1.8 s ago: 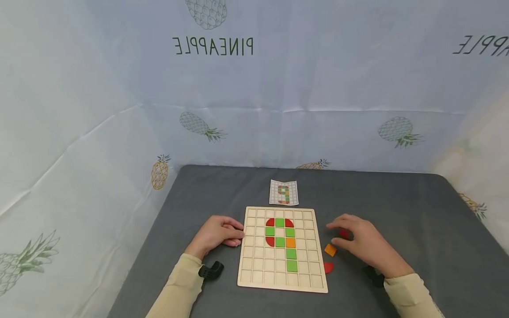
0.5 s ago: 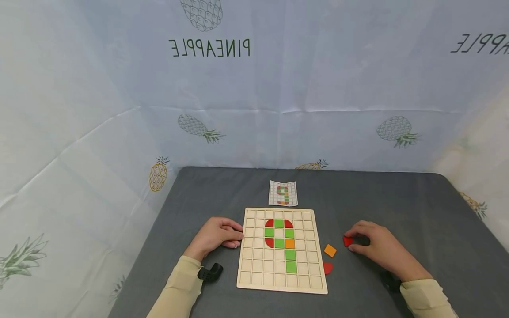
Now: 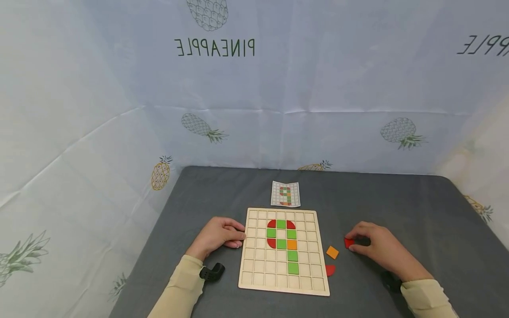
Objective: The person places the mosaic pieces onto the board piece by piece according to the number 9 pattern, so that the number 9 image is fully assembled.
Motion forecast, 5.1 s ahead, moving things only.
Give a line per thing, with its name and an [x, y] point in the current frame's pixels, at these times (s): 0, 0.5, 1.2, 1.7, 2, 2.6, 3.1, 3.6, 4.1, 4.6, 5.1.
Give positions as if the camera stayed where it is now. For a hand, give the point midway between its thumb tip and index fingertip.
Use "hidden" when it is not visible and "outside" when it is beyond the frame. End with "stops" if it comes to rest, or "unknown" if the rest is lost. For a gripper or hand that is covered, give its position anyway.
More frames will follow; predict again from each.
red quarter-circle mosaic piece: [349, 243] [345, 244] [319, 255] [301, 268] [296, 276] [294, 279] stops
right hand: [349, 249] [346, 250] [318, 261] [300, 276] [295, 284] [293, 286] [292, 286] [295, 284] [328, 260] [335, 254] [332, 255]

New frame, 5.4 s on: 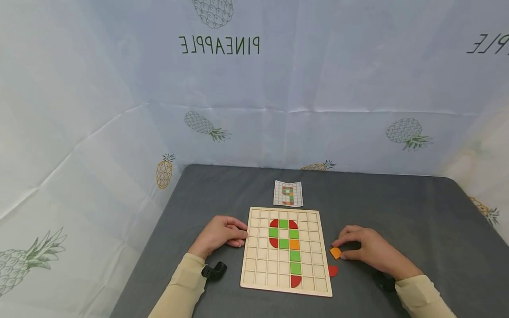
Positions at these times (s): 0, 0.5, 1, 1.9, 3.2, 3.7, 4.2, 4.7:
orange square mosaic piece: [336, 253] [333, 251] [318, 252] [288, 271] [284, 279] stops
right hand: [336, 256] [335, 255] [319, 257] [289, 279] [286, 288] [289, 284] [331, 267] [338, 281]

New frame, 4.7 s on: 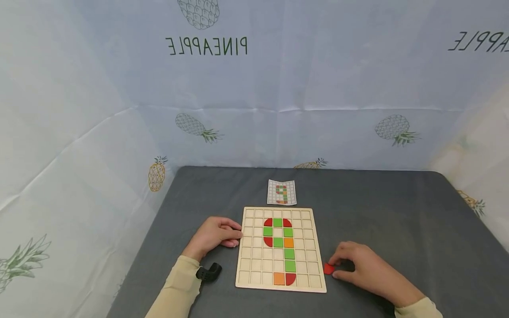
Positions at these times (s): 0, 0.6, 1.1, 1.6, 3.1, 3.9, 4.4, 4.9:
red quarter-circle mosaic piece: [328, 269] [329, 272] [337, 271] [323, 263] [266, 278] stops
right hand: [331, 277] [327, 276] [338, 277] [325, 270] [268, 285] stops

